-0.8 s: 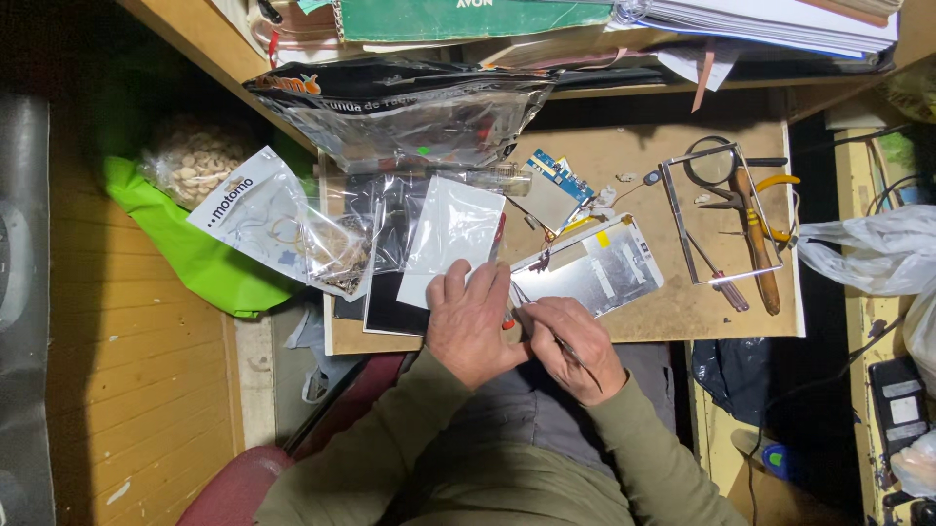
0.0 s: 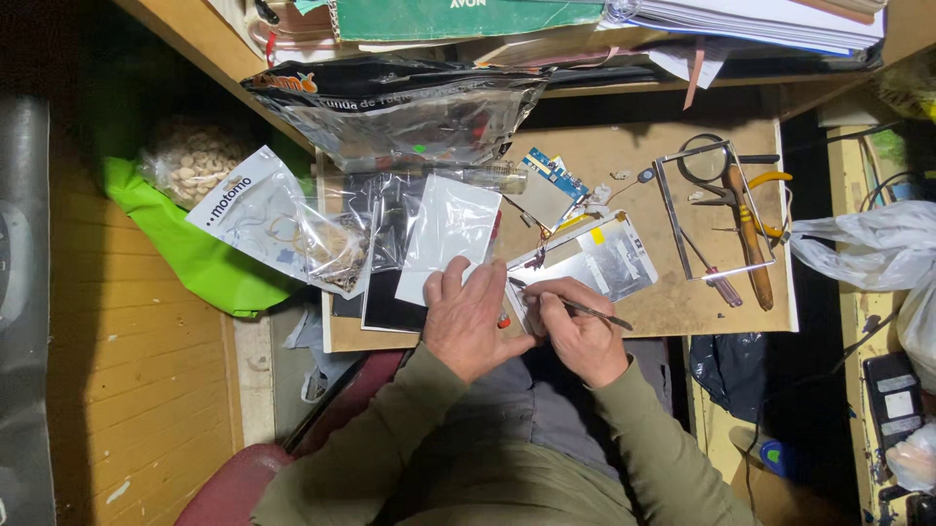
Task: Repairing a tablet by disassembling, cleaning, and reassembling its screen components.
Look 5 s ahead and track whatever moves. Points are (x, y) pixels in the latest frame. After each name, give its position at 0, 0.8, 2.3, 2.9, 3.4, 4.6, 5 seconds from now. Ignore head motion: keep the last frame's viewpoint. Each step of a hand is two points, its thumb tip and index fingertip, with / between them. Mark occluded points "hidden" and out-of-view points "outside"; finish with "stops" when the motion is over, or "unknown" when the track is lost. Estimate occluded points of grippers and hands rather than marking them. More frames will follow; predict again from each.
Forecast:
silver tablet screen panel: (579, 272) (577, 275) (579, 275) (593, 277) (602, 281) (588, 264) (590, 262)
thin metal pry tool: (573, 304) (574, 294) (584, 338) (676, 334) (675, 322) (674, 308) (672, 305)
left hand: (536, 340)/(500, 264) (536, 343)/(505, 281) (535, 338)/(509, 282) (552, 339)/(531, 280) (566, 336)/(544, 279) (601, 314)/(578, 226) (605, 312)/(578, 226)
right hand: (543, 295)/(526, 292) (544, 290)/(526, 287) (549, 333)/(563, 316) (653, 310)/(661, 297) (654, 301)/(668, 283) (645, 286)/(652, 276) (646, 286)/(650, 274)

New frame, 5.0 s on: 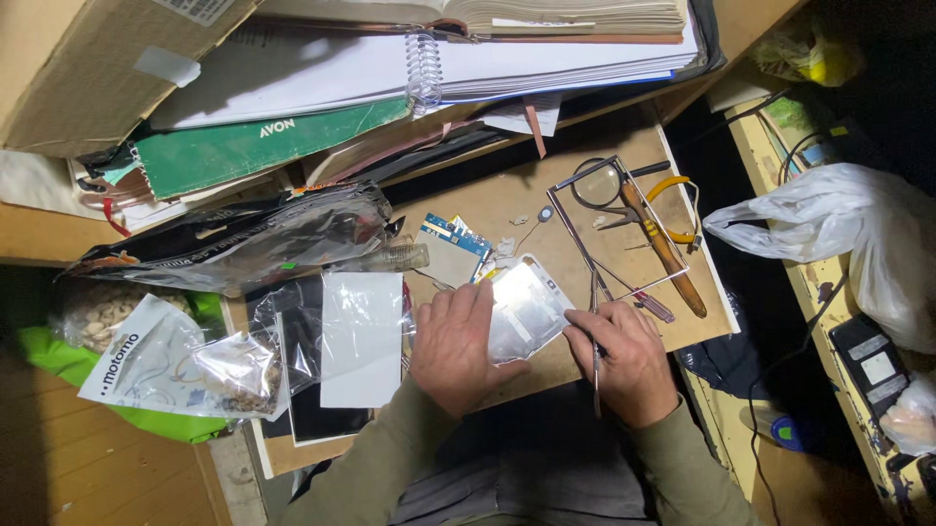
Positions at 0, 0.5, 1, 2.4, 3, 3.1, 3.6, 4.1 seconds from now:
silver tablet screen panel: (505, 317) (502, 333) (500, 336) (500, 337) (505, 336) stops
thin metal pry tool: (595, 342) (602, 328) (595, 323) (591, 311) (607, 348) (607, 348) (606, 367) (604, 366)
left hand: (531, 366)/(485, 283) (531, 381)/(502, 296) (521, 384)/(501, 297) (523, 383)/(501, 299) (522, 382)/(502, 300) (524, 380)/(501, 300) (522, 381)/(502, 305) (523, 382)/(500, 319)
right hand: (566, 328)/(567, 315) (569, 314)/(557, 308) (562, 309)/(553, 304) (554, 298)/(545, 298) (572, 349)/(573, 321) (573, 356)/(576, 324) (573, 359)/(567, 334) (574, 361)/(568, 345)

